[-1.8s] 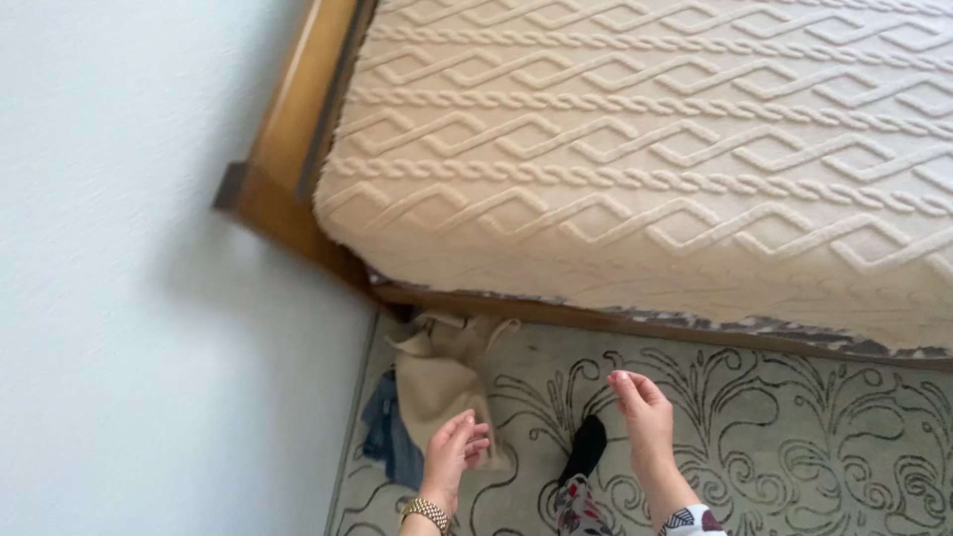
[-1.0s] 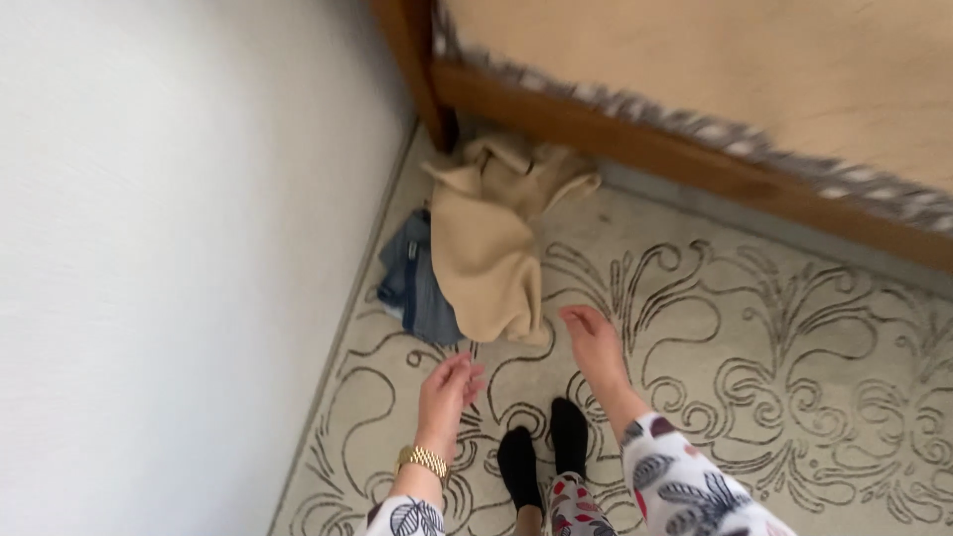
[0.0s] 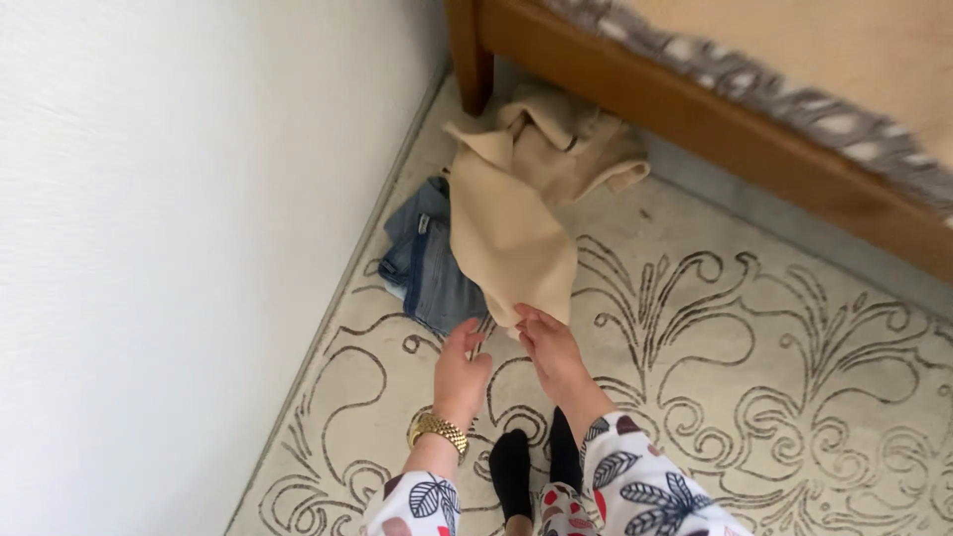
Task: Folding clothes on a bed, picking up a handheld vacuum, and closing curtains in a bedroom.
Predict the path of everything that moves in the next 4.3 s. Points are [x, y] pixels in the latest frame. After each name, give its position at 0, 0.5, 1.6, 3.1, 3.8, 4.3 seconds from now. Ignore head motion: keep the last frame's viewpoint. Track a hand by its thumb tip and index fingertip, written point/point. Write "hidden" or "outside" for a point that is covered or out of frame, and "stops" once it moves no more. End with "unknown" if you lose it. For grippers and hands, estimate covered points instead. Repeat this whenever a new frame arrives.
beige sweatshirt: [521, 208] [550, 220] hidden hidden hidden hidden
left hand: [483, 357]/[473, 320] [574, 383]/[499, 288] unknown
right hand: [531, 315]/[520, 305] [605, 325]/[569, 297] unknown

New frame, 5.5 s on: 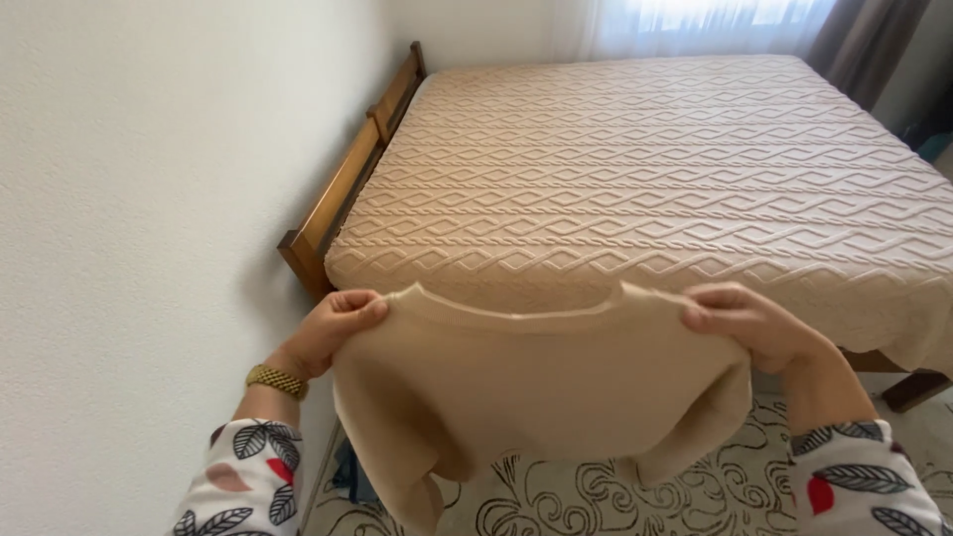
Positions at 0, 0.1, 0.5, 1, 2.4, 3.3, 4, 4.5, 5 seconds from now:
beige sweatshirt: [539, 387] [534, 377] [528, 413] [521, 382] [497, 292] [445, 183] [421, 153] [480, 260] [477, 256]
left hand: [384, 305]/[385, 319] [394, 285]/[395, 293] [499, 300]/[503, 309] [519, 325]/[523, 296] [469, 350]/[456, 346] [195, 209]/[197, 217] [294, 245]/[285, 246] [365, 376]/[360, 373] [374, 323]/[373, 322]
right hand: [682, 321]/[656, 331] [652, 275]/[649, 275] [515, 308]/[520, 302] [523, 322]/[526, 305] [468, 213]/[479, 185] [508, 33]/[529, 51] [524, 109]/[529, 119] [583, 302]/[580, 295] [522, 339]/[524, 319]

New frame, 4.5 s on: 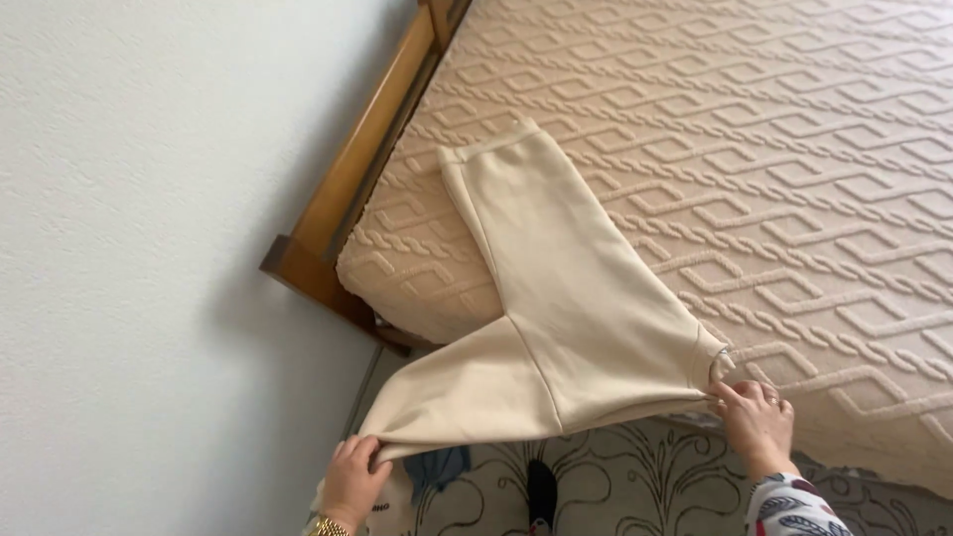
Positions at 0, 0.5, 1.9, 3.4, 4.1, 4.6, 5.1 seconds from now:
beige sweatshirt: [566, 305] [564, 306] [553, 267] [557, 260] [556, 263] [555, 257] [527, 208]
left hand: [382, 462]/[376, 458] [398, 423]/[397, 418] [426, 237]/[441, 244] [460, 157]/[447, 151] [599, 348]/[613, 315] [597, 374]/[608, 314] [579, 306]/[571, 302]
right hand: [714, 411]/[709, 391] [606, 440]/[613, 401] [611, 404]/[618, 405] [644, 386]/[653, 407] [688, 390]/[696, 389] [701, 379]/[701, 378] [614, 222]/[607, 219]

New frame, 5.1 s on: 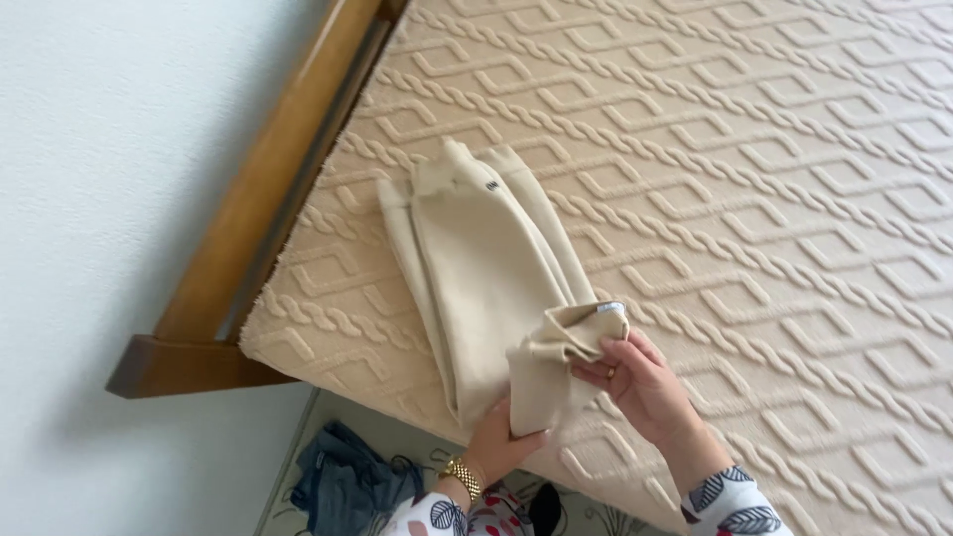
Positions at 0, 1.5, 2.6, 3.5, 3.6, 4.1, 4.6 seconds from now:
beige sweatshirt: [491, 290] [536, 420] [492, 323] [503, 328] [503, 323] [355, 299] [357, 308]
left hand: [548, 436]/[539, 411] [515, 476]/[529, 508] [415, 287]/[413, 256] [459, 311]/[404, 293] [449, 301]/[394, 278] [312, 256]/[294, 207] [270, 295]/[270, 260]
right hand: [605, 343]/[596, 335] outside/[528, 510] [497, 306]/[484, 269] [552, 284]/[576, 303] [557, 284]/[565, 309] [425, 326]/[428, 325] [423, 348]/[430, 332]

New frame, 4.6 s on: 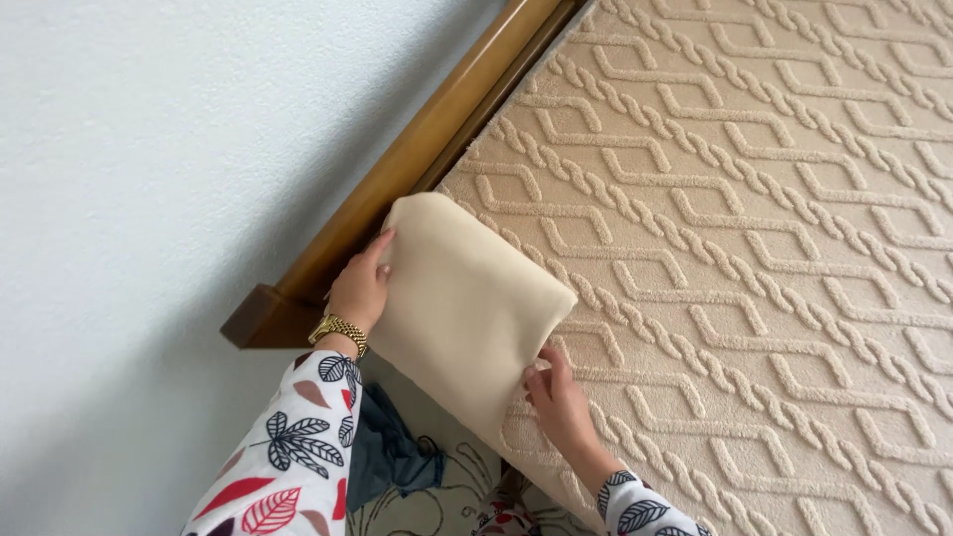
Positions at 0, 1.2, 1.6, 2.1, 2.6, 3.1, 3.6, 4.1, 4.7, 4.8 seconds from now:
beige sweatshirt: [465, 305] [406, 362] stops
blue jeans: [390, 451] [390, 451] [390, 451] [390, 451] [372, 453] [322, 468] [270, 530] outside outside outside
left hand: [383, 268]/[392, 231] outside outside [331, 501]/[315, 495] [354, 477]/[351, 482] [351, 508]/[343, 482] outside outside outside outside
right hand: [528, 373]/[534, 354] outside/[416, 524] outside/[347, 513] [348, 474]/[357, 451] [358, 464]/[368, 445] [319, 497]/[328, 473] outside/[247, 533] outside outside outside

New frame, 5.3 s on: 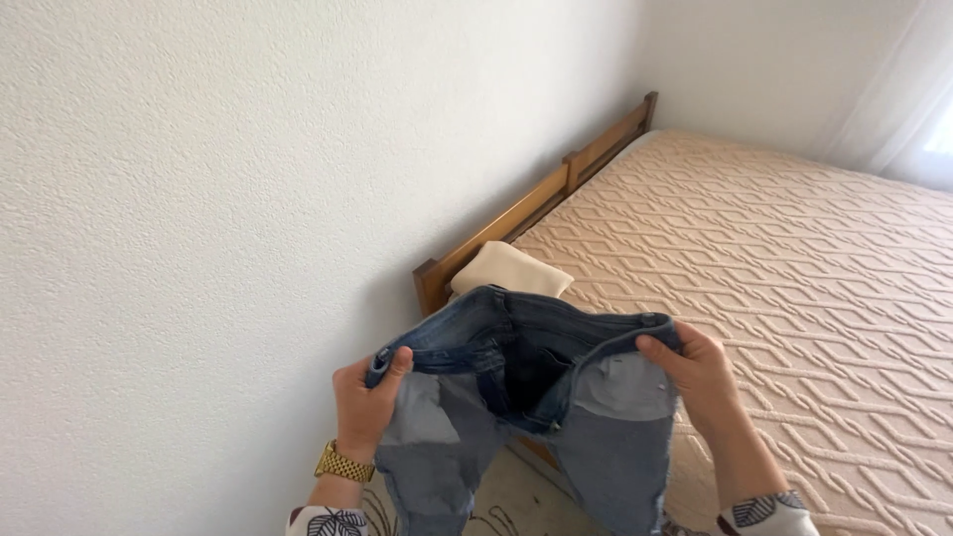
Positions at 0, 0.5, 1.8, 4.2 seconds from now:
blue jeans: [524, 405] [562, 434] [481, 471] [869, 264]
left hand: [408, 351]/[386, 394] [455, 339]/[443, 386] [483, 373]/[502, 364] [641, 192]/[646, 172]
right hand: [633, 339]/[635, 331] [682, 346]/[692, 352] [459, 376]/[481, 349] outside

